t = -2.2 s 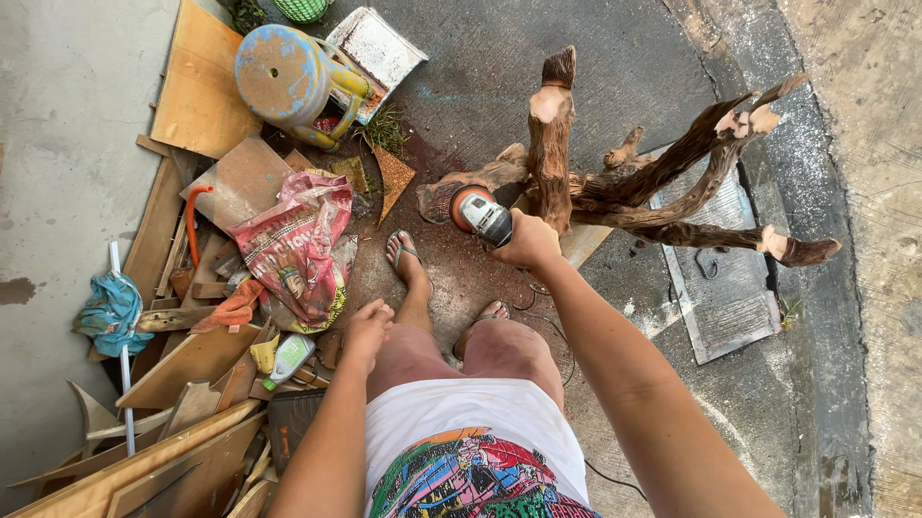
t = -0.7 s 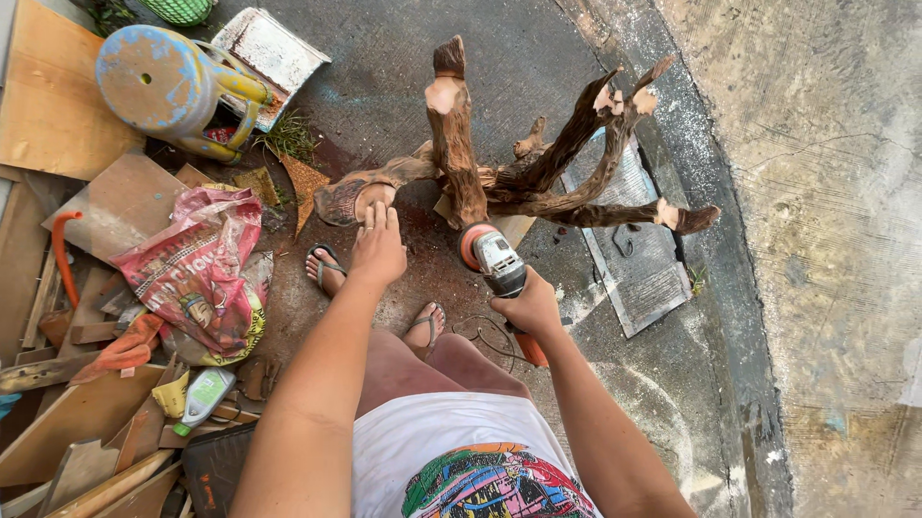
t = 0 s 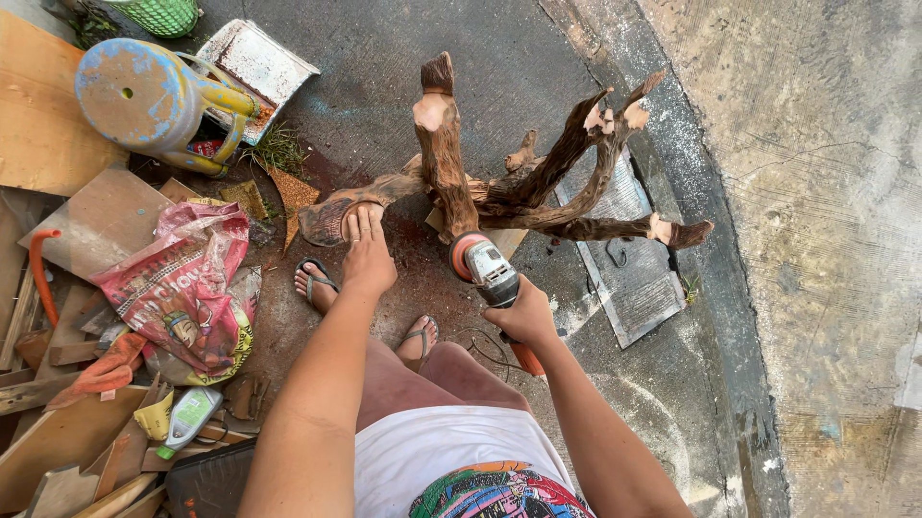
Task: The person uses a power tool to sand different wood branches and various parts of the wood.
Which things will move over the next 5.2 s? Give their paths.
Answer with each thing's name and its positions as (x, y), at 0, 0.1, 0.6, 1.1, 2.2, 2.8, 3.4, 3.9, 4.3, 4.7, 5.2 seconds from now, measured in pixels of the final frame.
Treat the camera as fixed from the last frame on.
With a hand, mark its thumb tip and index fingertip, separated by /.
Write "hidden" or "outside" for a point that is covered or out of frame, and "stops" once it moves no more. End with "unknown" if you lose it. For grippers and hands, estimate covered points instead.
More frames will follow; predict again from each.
angle grinder with orange sanding disc: (497, 281) (497, 282) (484, 274) (447, 257) (381, 252) (388, 268) (378, 262) (382, 260) (384, 261) (386, 265) (386, 251)
left hand: (388, 268)/(373, 220) (391, 261)/(373, 214) (377, 307)/(355, 278) (326, 359)/(316, 349) (358, 363)/(354, 348) (378, 374)/(372, 348) (376, 356)/(371, 348) (387, 351)/(383, 345) (394, 349)/(396, 336) (406, 278)/(395, 292) (412, 261)/(402, 273)
right hand: (488, 321)/(505, 302) (489, 321)/(505, 303) (479, 316)/(495, 298) (441, 303)/(461, 281) (347, 277)/(366, 273) (359, 293)/(387, 288) (354, 289)/(386, 281) (359, 289)/(389, 277) (364, 290)/(393, 276) (382, 295)/(397, 288) (398, 275)/(402, 267)

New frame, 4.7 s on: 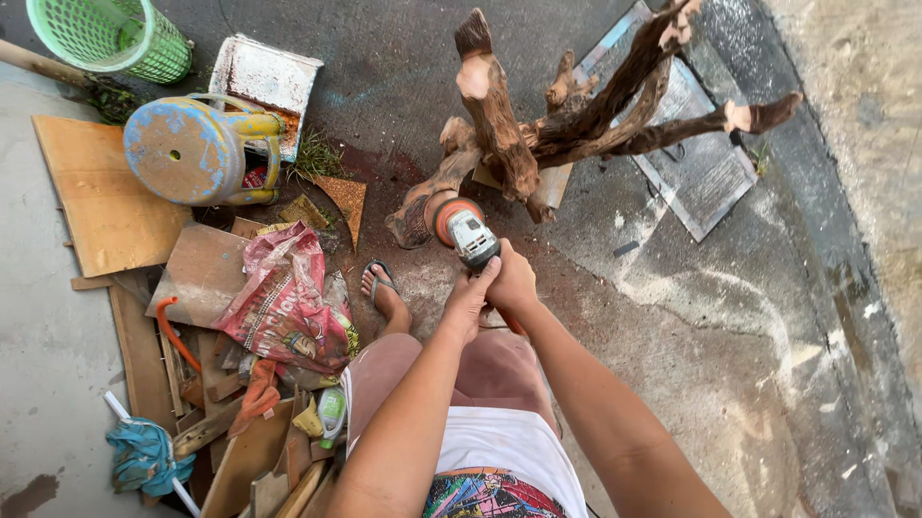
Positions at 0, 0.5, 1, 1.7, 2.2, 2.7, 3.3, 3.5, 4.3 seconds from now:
left hand: (508, 257)/(491, 269) (503, 237)/(490, 247) (501, 238)/(486, 248) (500, 234)/(483, 246) stops
right hand: (485, 277)/(493, 265) (494, 253)/(491, 244) stops

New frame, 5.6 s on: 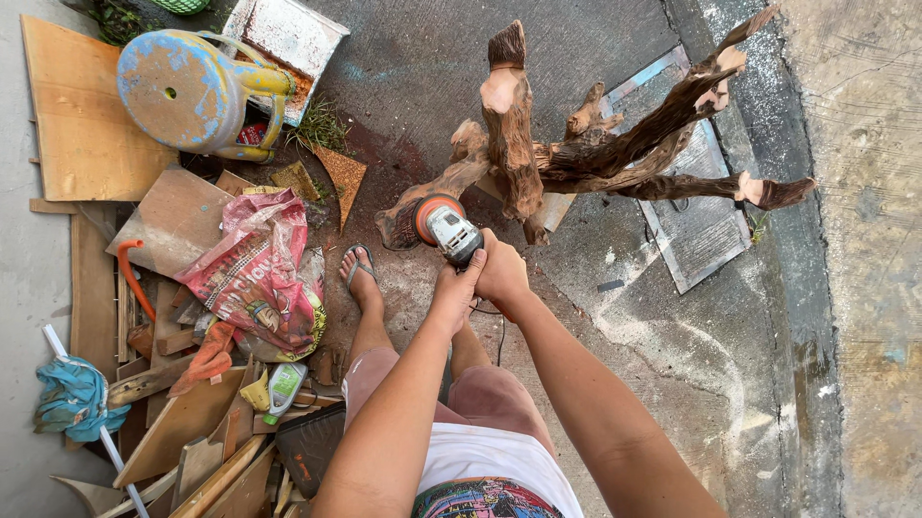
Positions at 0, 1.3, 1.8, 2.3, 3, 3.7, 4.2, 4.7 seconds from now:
left hand: (489, 252)/(475, 257) (488, 247)/(476, 257) (493, 241)/(484, 255) (495, 242)/(483, 254) (492, 242)/(482, 253) (507, 307)/(476, 308) unknown
right hand: (478, 265)/(477, 252) (474, 263)/(476, 252) (480, 261)/(479, 251) (478, 261)/(478, 251) (479, 262)/(477, 251) (471, 289)/(484, 265) stops

